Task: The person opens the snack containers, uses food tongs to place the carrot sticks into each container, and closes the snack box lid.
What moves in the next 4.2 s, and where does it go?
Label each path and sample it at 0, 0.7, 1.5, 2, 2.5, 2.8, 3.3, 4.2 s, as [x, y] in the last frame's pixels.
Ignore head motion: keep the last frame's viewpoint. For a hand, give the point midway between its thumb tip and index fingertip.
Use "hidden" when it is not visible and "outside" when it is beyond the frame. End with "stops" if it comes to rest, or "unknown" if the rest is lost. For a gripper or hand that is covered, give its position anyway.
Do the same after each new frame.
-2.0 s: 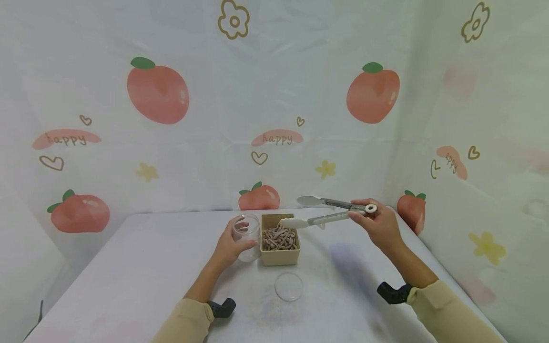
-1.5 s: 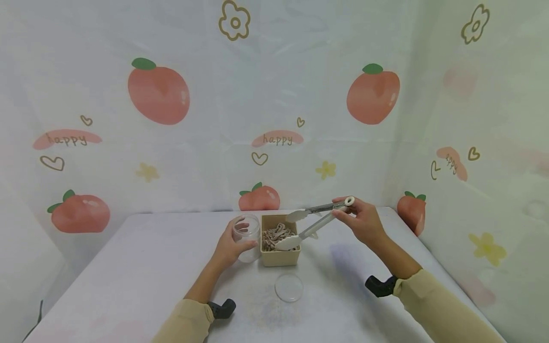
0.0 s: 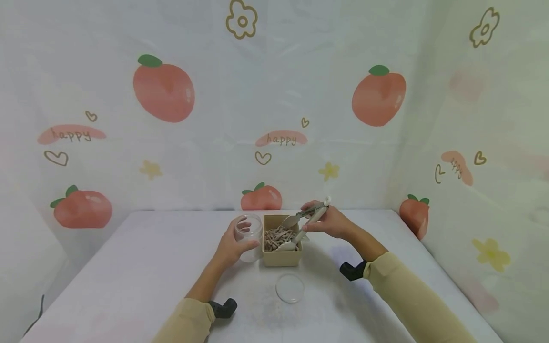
metal tongs with white tips: [303, 222] [303, 224] [305, 227] [304, 229] [303, 229] [303, 229] [308, 222] [316, 217]
right hand: [300, 220] [301, 223] [300, 229] [300, 231] [300, 230] [299, 228] [305, 222] [314, 215]

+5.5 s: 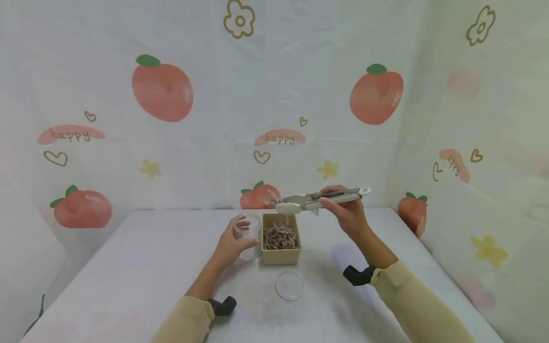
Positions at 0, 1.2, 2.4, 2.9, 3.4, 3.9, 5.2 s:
metal tongs with white tips: [320, 200] [292, 202] [290, 207] [309, 205] [312, 212] [303, 221] [299, 225]
bunch of brownish snack sticks: [275, 205] [245, 206] [248, 251] [248, 251] [248, 251] [248, 251] hidden
right hand: [319, 197] [290, 198] [289, 203] [308, 201] [312, 208] [304, 217] [296, 223]

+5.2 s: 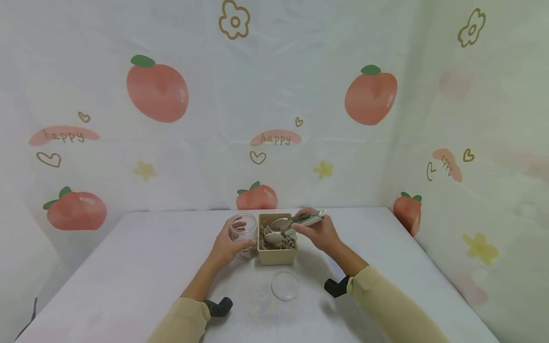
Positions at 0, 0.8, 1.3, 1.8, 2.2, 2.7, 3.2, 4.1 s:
metal tongs with white tips: [295, 225] [298, 218] [302, 212] [306, 207] [307, 207] [306, 201] [298, 192] [275, 197]
bunch of brownish snack sticks: hidden [269, 229] [269, 223] [268, 216] [268, 216] [267, 209] [257, 200] [232, 204]
right hand: [292, 223] [295, 215] [300, 209] [304, 204] [305, 204] [306, 198] [297, 187] [275, 192]

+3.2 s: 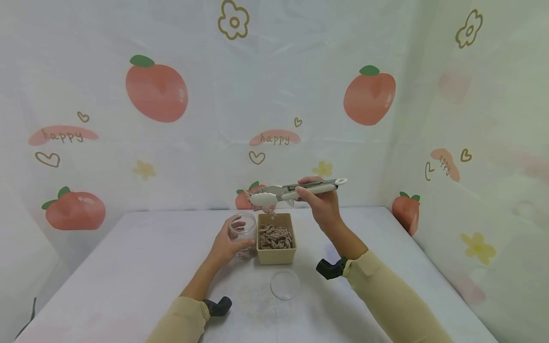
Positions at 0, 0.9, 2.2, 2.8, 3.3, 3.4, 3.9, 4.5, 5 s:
metal tongs with white tips: [297, 191] [274, 197] [281, 207] [276, 206] [272, 206] [271, 206] [279, 200] [269, 207] [274, 206]
bunch of brownish snack sticks: [256, 200] [231, 204] [240, 216] [239, 219] [239, 223] [239, 227] [244, 239] hidden hidden
right hand: [296, 187] [274, 192] [283, 201] [275, 201] [270, 201] [270, 200] [277, 194] [268, 203] [272, 202]

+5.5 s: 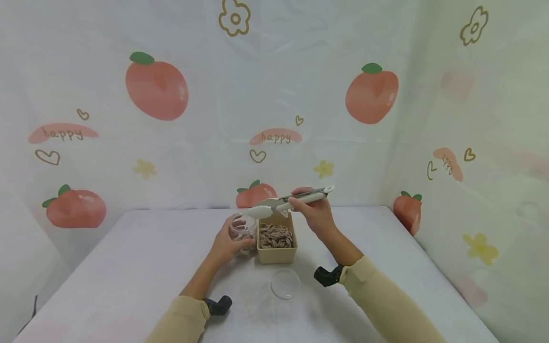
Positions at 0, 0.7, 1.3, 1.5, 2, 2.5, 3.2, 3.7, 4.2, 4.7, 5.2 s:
metal tongs with white tips: [287, 202] [303, 214] [293, 224] [292, 225] [292, 225] [294, 225] [298, 221] [301, 216] stops
right hand: [288, 198] [302, 210] [291, 221] [291, 221] [291, 224] [292, 224] [296, 218] [300, 213] stops

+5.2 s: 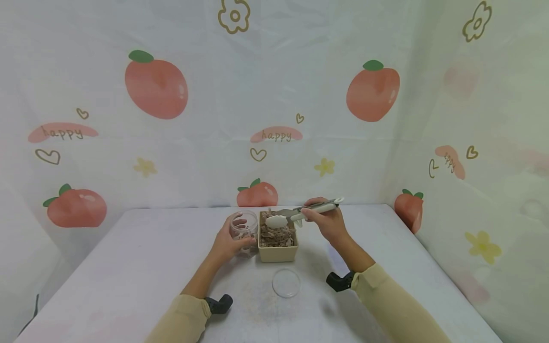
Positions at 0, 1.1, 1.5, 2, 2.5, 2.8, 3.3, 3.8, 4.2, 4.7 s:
metal tongs with white tips: [303, 212] [308, 208] [311, 209] [304, 203] [287, 200] [284, 202] [301, 200] [302, 213] [297, 222] [294, 224]
bunch of brownish snack sticks: [271, 221] [272, 212] [276, 214] [267, 207] [248, 213] hidden hidden hidden hidden hidden
right hand: [301, 209] [305, 204] [308, 207] [301, 200] [285, 197] [284, 199] [300, 197] [302, 211] [296, 219] [292, 222]

